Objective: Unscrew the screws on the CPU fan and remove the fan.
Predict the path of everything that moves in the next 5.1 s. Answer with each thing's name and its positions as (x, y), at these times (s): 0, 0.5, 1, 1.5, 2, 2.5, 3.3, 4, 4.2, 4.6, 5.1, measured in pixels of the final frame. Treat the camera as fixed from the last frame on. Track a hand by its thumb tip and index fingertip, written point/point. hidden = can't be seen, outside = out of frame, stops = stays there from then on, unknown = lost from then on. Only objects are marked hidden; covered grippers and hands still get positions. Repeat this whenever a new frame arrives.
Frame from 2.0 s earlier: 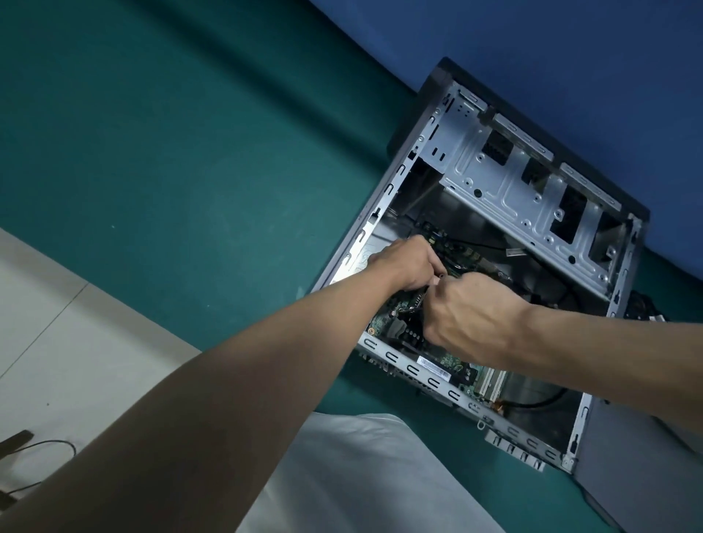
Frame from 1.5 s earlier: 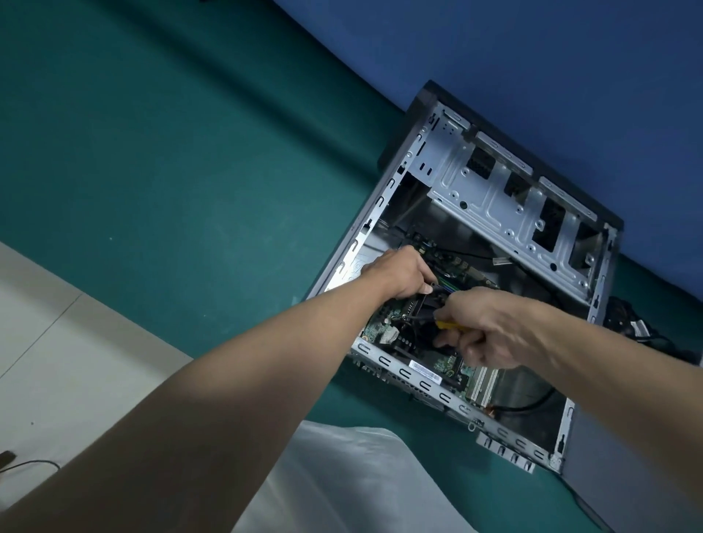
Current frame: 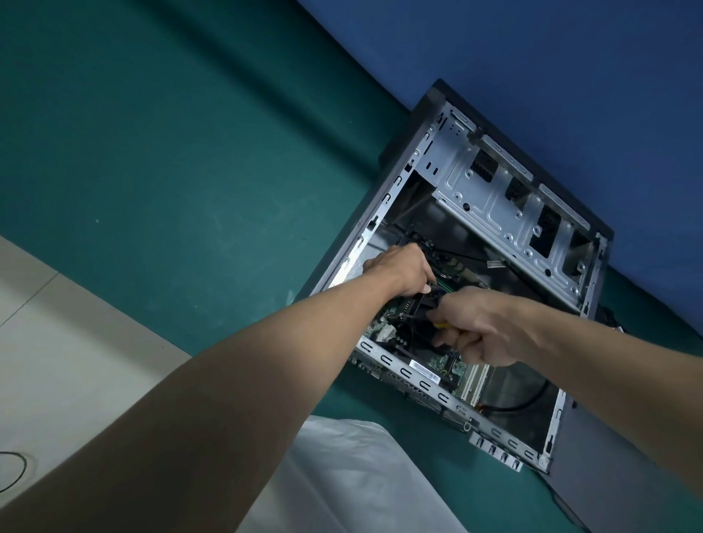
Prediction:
yellow-handled screwdriver: (438, 323) hidden hidden hidden (444, 322) (438, 307) (438, 301) (432, 303) (431, 304) (438, 312) (447, 323)
left hand: (426, 283)/(436, 276) (419, 284)/(433, 287) (416, 276)/(426, 281) (426, 277)/(428, 275) (437, 283)/(429, 277) (425, 279)/(427, 277) (419, 281)/(424, 284) (415, 274)/(428, 277) stops
right hand: (435, 316)/(432, 331) (419, 307)/(433, 316) (437, 302)/(455, 315) (434, 305)/(450, 320) (434, 314)/(437, 331) (430, 313)/(452, 317) (435, 301)/(448, 300) (420, 304)/(443, 318) (418, 305)/(436, 310) (432, 305)/(443, 313) (442, 315)/(438, 329)

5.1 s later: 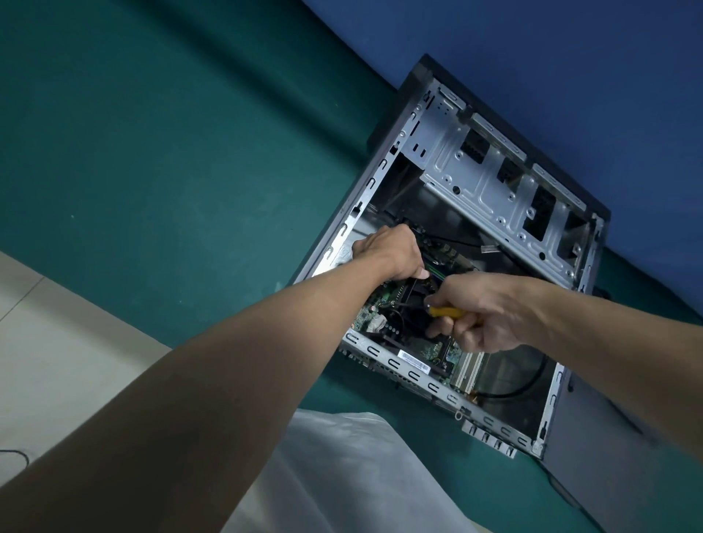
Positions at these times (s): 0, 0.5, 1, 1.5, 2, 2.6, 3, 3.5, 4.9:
yellow-handled screwdriver: (437, 311) (426, 307) (415, 303) (429, 294) (430, 303) (432, 313) (434, 320) (430, 297) (443, 295)
left hand: (430, 269)/(422, 263) (422, 268)/(423, 264) (425, 270)/(423, 265) (409, 264)/(418, 270) (398, 257)/(410, 270) (406, 258)/(416, 262) (425, 266)/(419, 262) (407, 260)/(414, 267) (417, 261)/(420, 263)
right hand: (432, 303)/(428, 318) (426, 296)/(441, 309) (429, 293)/(441, 309) (417, 275)/(432, 298) (416, 293)/(436, 309) (415, 290)/(439, 305) (426, 309)/(423, 325) (422, 289)/(435, 300) (430, 296)/(457, 296)

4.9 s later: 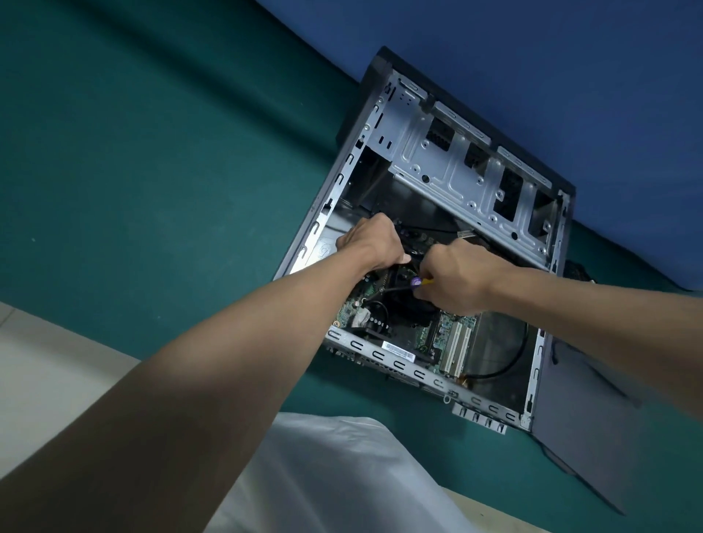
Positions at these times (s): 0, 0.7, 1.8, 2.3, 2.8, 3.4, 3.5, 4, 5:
yellow-handled screwdriver: (421, 282) (518, 308) (491, 372) (537, 382) stops
black CPU fan with purple label: (412, 297) (412, 297) (450, 317) (436, 316) (420, 317) (420, 317) (420, 317) (420, 317) (645, 309)
thick black cable: (514, 360) hidden hidden hidden hidden hidden hidden hidden (540, 336)
left hand: (395, 252)/(398, 254) (407, 260)/(399, 262) (444, 328)/(443, 253) (428, 353)/(432, 272) (350, 309)/(368, 275) (345, 309)/(360, 280) (345, 308)/(364, 274) (343, 314)/(362, 274) (480, 314)/(445, 317)
right hand: (409, 285)/(435, 282) (503, 304)/(503, 307) (496, 352)/(498, 359) (569, 286)/(565, 280) (381, 273)/(370, 244) (384, 267)/(393, 267) (395, 262)/(401, 261) (421, 252)/(411, 252) (616, 307)/(616, 251)

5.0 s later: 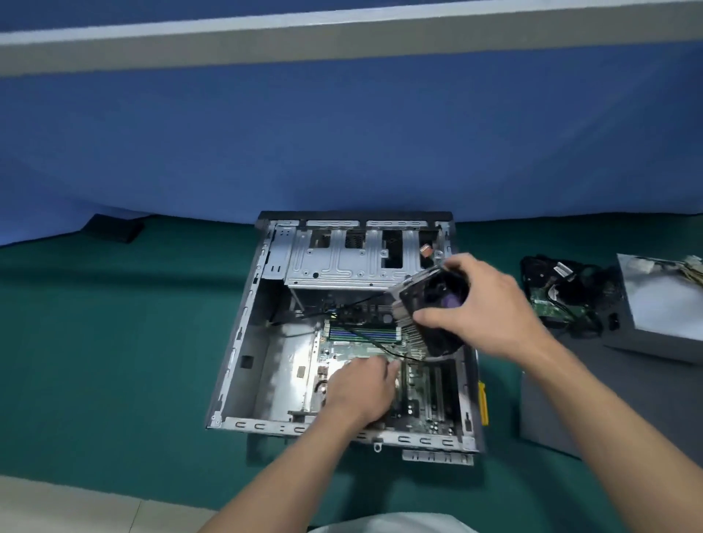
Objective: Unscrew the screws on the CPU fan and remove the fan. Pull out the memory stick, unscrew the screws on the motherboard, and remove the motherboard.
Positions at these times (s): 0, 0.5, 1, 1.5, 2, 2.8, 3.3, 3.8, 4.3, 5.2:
black CPU fan with purple label: (437, 308) (543, 381) (556, 363) (559, 351) (581, 349) stops
thick black cable: (402, 360) (434, 387) (430, 390) (426, 389) hidden hidden hidden hidden hidden (435, 375)
left hand: (398, 356)/(383, 370) (433, 385)/(417, 409) (429, 386)/(416, 406) (427, 388)/(416, 403) (417, 390)/(415, 369) (439, 400)/(448, 397) (450, 390)/(457, 400) (448, 399)/(463, 404) (453, 396)/(463, 408) (412, 380)/(418, 378)
right hand: (414, 317)/(434, 265) (538, 404)/(539, 349) (554, 385)/(549, 331) (562, 372)/(554, 321) (442, 307)/(463, 299) (450, 324)/(463, 344) (450, 324)/(465, 342) (450, 324)/(467, 341) (450, 323)/(467, 340) (457, 319)/(468, 340)

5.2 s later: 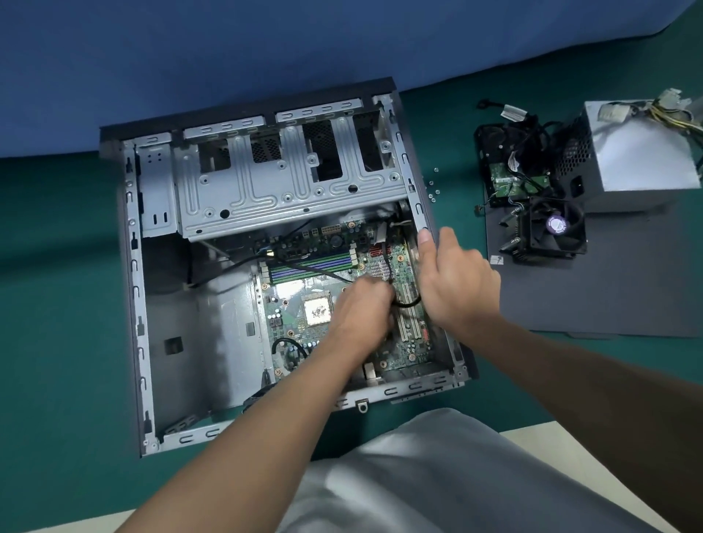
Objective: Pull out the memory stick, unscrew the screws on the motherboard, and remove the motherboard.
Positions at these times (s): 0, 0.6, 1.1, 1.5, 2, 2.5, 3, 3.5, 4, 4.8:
thin black cable: (302, 267) (302, 267) (302, 267) (302, 267) (302, 267) (302, 267) (302, 267) (302, 267) (302, 267) (252, 287)
black cable with white tag: (381, 233) (381, 233) hidden hidden hidden (373, 232) hidden hidden hidden (330, 273)
left hand: (380, 308)/(385, 303) (380, 298)/(393, 288) (399, 237)/(388, 248) (390, 237)/(387, 253) (393, 232)/(391, 243) (364, 224)/(353, 242) (353, 278)/(355, 231) (380, 222)/(378, 239) (385, 225)/(384, 238) (318, 247)/(315, 256)
right hand: (425, 232)/(439, 254) (423, 232)/(433, 250) (432, 184)/(430, 224) (430, 184)/(432, 223) (428, 184)/(433, 223) (428, 182)/(431, 225) (426, 181)/(432, 224) (427, 183)/(432, 224) (425, 179)/(427, 227) (427, 181)/(437, 217)

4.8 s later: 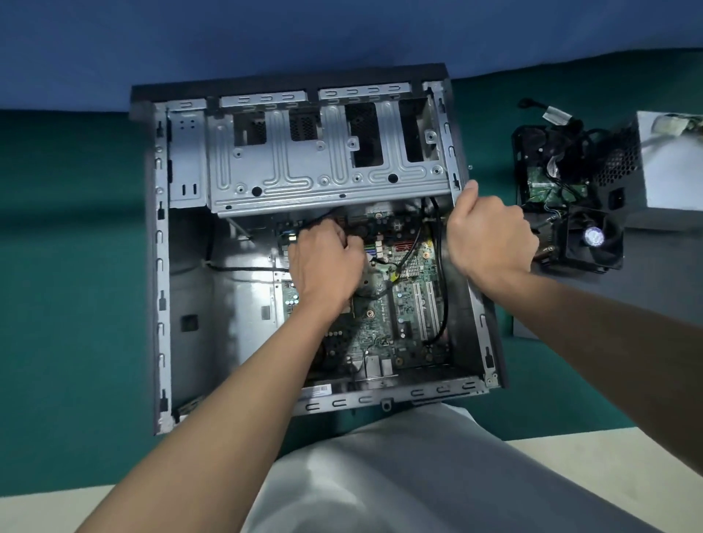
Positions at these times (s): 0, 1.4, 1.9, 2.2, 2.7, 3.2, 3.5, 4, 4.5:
thin black cable: (269, 269) (301, 286) (301, 285) (295, 284) (301, 287) stops
left hand: (347, 235)/(343, 245) (380, 330)/(379, 320) (382, 332)/(382, 325) (373, 324)/(366, 316) (198, 288)/(147, 224) (194, 270)/(127, 210) stops
right hand: (473, 177)/(474, 216) (464, 254)/(475, 273) (467, 254)/(476, 274) (465, 256)/(475, 275) (387, 307)/(387, 273) (282, 235)/(293, 243) (287, 235)/(285, 246) (295, 233)/(289, 250) (302, 240)/(296, 253)

